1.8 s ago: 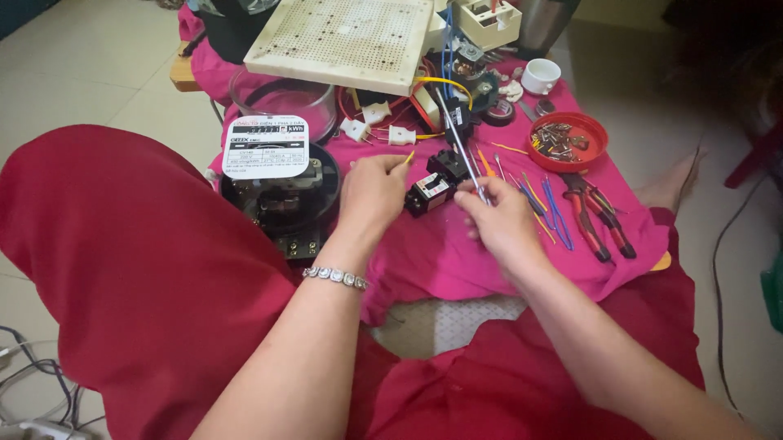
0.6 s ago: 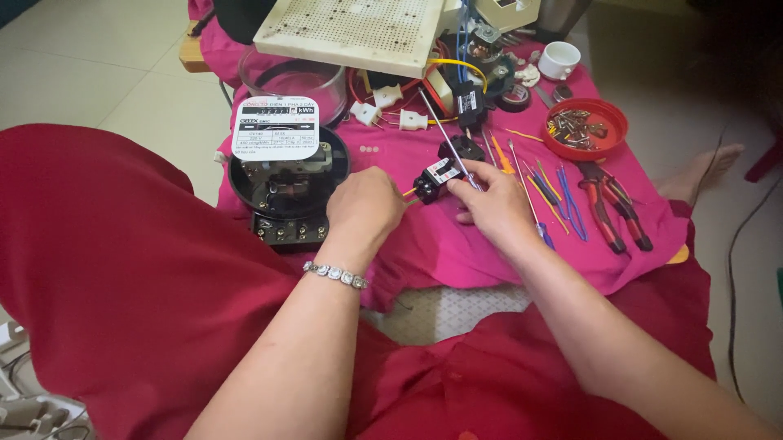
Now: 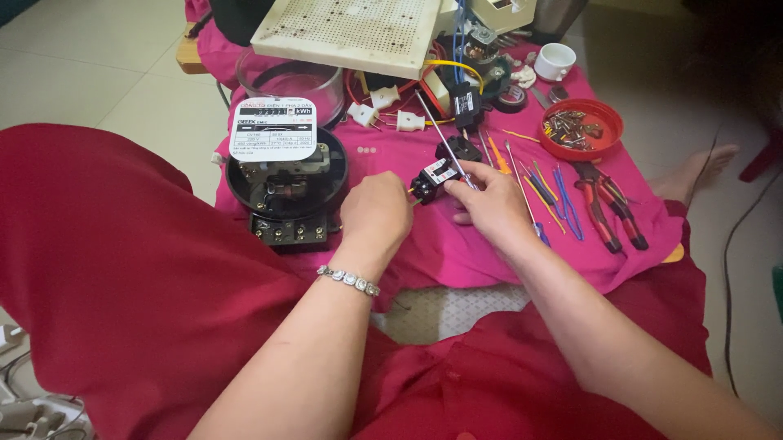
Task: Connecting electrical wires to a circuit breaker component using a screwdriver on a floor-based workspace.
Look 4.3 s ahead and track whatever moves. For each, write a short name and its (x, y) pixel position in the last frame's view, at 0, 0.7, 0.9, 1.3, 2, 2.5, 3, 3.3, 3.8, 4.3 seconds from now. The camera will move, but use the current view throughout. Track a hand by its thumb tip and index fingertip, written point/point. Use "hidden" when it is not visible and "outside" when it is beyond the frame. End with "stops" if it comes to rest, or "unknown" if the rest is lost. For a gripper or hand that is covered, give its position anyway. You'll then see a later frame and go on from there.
long screwdriver with clear handle: (451, 153) (449, 151) (450, 152) (448, 152) (453, 154) (459, 159) (460, 167) (459, 166) (459, 168) (467, 163)
left hand: (398, 203)/(399, 208) (406, 205)/(406, 201) (413, 205)/(411, 199) (405, 210)/(397, 206) (397, 204)/(403, 189) (401, 206)/(406, 189) stops
right hand: (449, 187)/(455, 168) (450, 189)/(456, 166) (449, 187)/(456, 165) (447, 187)/(453, 167) (448, 187)/(456, 169) (454, 191)/(460, 173) (456, 201)/(461, 188) (457, 201)/(462, 189) (457, 203)/(462, 190) (458, 196)/(465, 181)

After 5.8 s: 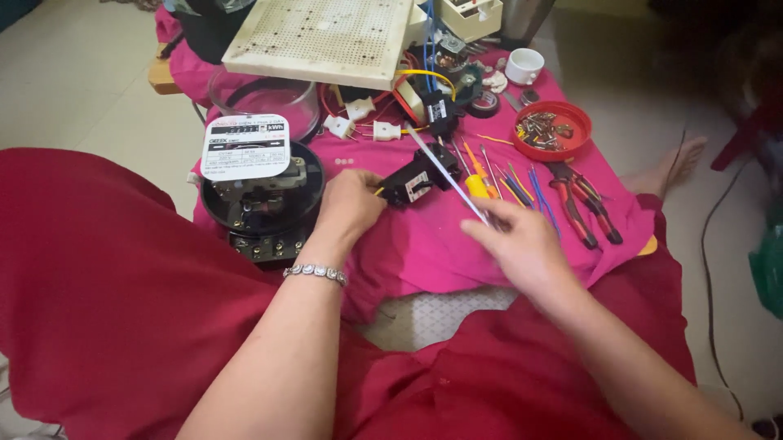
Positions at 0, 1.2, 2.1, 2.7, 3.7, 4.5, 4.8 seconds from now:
long screwdriver with clear handle: (465, 196) (470, 249) (464, 248) (466, 249) (468, 258) stops
right hand: (466, 232)/(472, 204) (493, 279)/(487, 257) (493, 288)/(485, 255) (492, 286)/(488, 256) (493, 267)/(480, 279) (483, 285)/(490, 275) (485, 274)/(473, 279)

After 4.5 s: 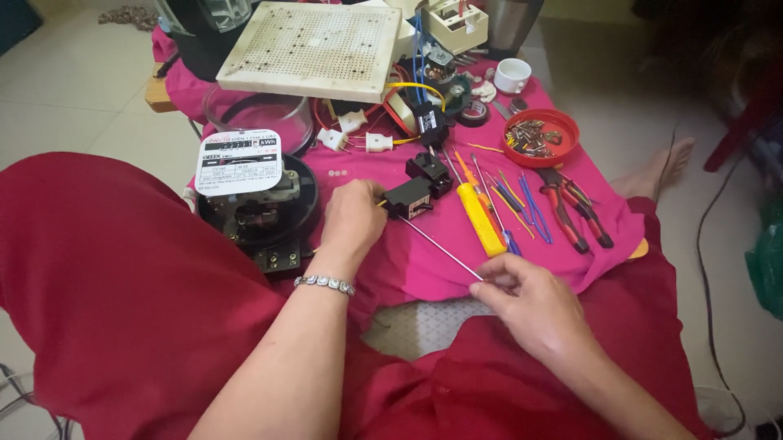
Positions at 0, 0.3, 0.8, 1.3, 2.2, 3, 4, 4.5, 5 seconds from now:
long screwdriver with clear handle: (462, 265) (460, 269) (465, 275) (464, 263) (463, 265) (461, 270) (472, 281) (465, 270) (471, 279)
right hand: (477, 293)/(484, 283) (479, 282)/(468, 287) (488, 277)/(463, 274) (480, 286)/(480, 270) (485, 284)/(473, 272) (479, 285)/(463, 270) (493, 280)/(474, 286) (478, 290)/(462, 271) (492, 279)/(473, 282)

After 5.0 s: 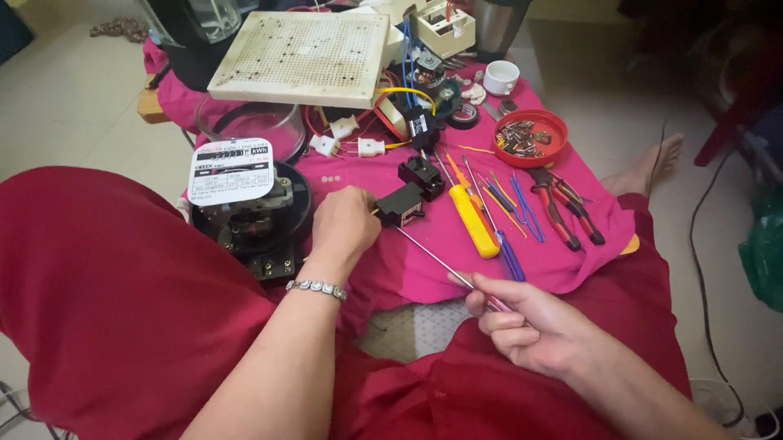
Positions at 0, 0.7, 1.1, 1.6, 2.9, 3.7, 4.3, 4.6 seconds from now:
black circuit breaker with white label: (399, 205) (399, 204) (401, 204) (413, 192) (475, 223) (471, 192) (395, 165) (378, 170)
long screwdriver with clear handle: (461, 279) (449, 273) (448, 285) (520, 227) (455, 183) stops
pair of short yellow wires: (374, 211) (373, 209) (376, 208) (382, 199) (428, 201) (515, 148) (415, 114) (386, 108)
left hand: (364, 221)/(373, 212) (366, 219)/(376, 208) (364, 218)/(376, 206) (383, 217)/(389, 199) (416, 164)/(418, 126) (466, 194)/(459, 178) (368, 162)/(382, 180) (353, 170)/(363, 187)
right hand: (485, 279)/(466, 281) (467, 291)/(446, 274) (472, 286)/(450, 279) (539, 248)/(536, 241) (459, 246)/(467, 205) (475, 172)/(476, 176) (484, 206)/(489, 191) (495, 230)/(496, 215)

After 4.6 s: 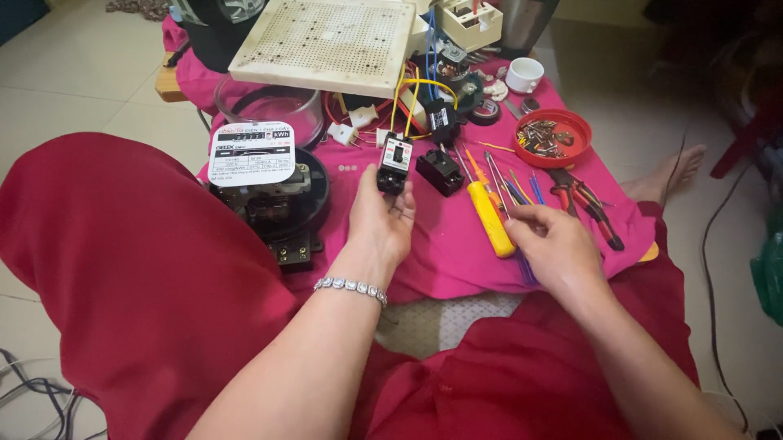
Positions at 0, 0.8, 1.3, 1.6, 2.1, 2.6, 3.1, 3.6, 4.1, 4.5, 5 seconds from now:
black circuit breaker with white label: (394, 164) (395, 168) (402, 168) (409, 167) (406, 163) (401, 170) (401, 170) (402, 173) (412, 174) (415, 173) (420, 174)
long screwdriver with clear handle: (504, 186) (504, 186) (504, 186) (504, 186) (522, 211) (533, 221) (559, 215) (554, 253) (518, 256) (520, 264) (536, 268)
pair of short yellow wires: (405, 101) (406, 108) (414, 113) (428, 112) (432, 107) (434, 123) (433, 117) (443, 122) (459, 127) (464, 129) (470, 132)
left hand: (369, 162)/(378, 181) (370, 164)/(380, 180) (379, 158)/(384, 177) (397, 159)/(392, 162) (390, 165)/(388, 173) (376, 165)/(384, 180) (376, 166)/(385, 179) (377, 166)/(388, 181) (385, 167)/(393, 178) (390, 164)/(395, 171) (399, 173)/(411, 168)
right hand: (510, 229)/(511, 215) (510, 240)/(508, 229) (508, 241)/(508, 229) (503, 243)/(506, 229) (523, 243)/(526, 225) (532, 249)/(537, 229) (558, 247)/(555, 234) (512, 276)/(507, 252) (494, 268)/(484, 249) (492, 253)/(475, 249) (495, 262)/(469, 255)

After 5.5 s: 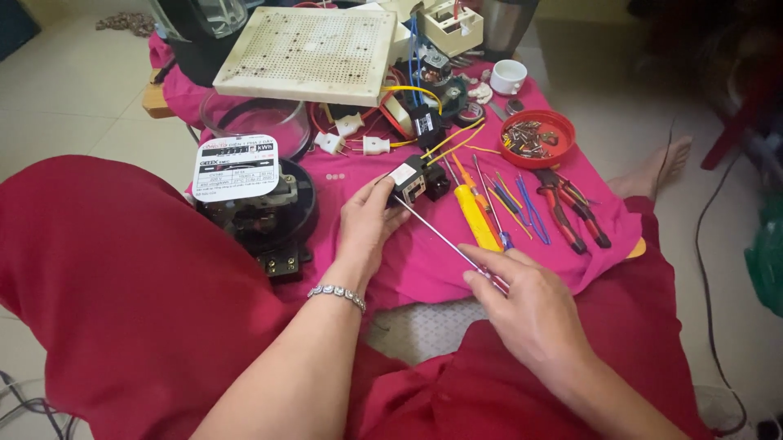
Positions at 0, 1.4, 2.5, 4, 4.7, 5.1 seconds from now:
black circuit breaker with white label: (407, 181) (401, 177) (403, 177) (401, 179) (387, 177) (396, 179)
pair of short yellow wires: (454, 139) (443, 130) (445, 133) (444, 134) (431, 127) (442, 131)
left hand: (387, 182)/(399, 176) (381, 176)/(381, 173) (386, 177)/(385, 171) (383, 174)/(385, 174) (357, 167)/(372, 179) (368, 171)/(380, 179)
right hand: (473, 280)/(466, 252) (472, 282)/(473, 251) (486, 264)/(468, 252) (478, 274)/(469, 256) (487, 273)/(471, 257) (480, 273)/(466, 260)

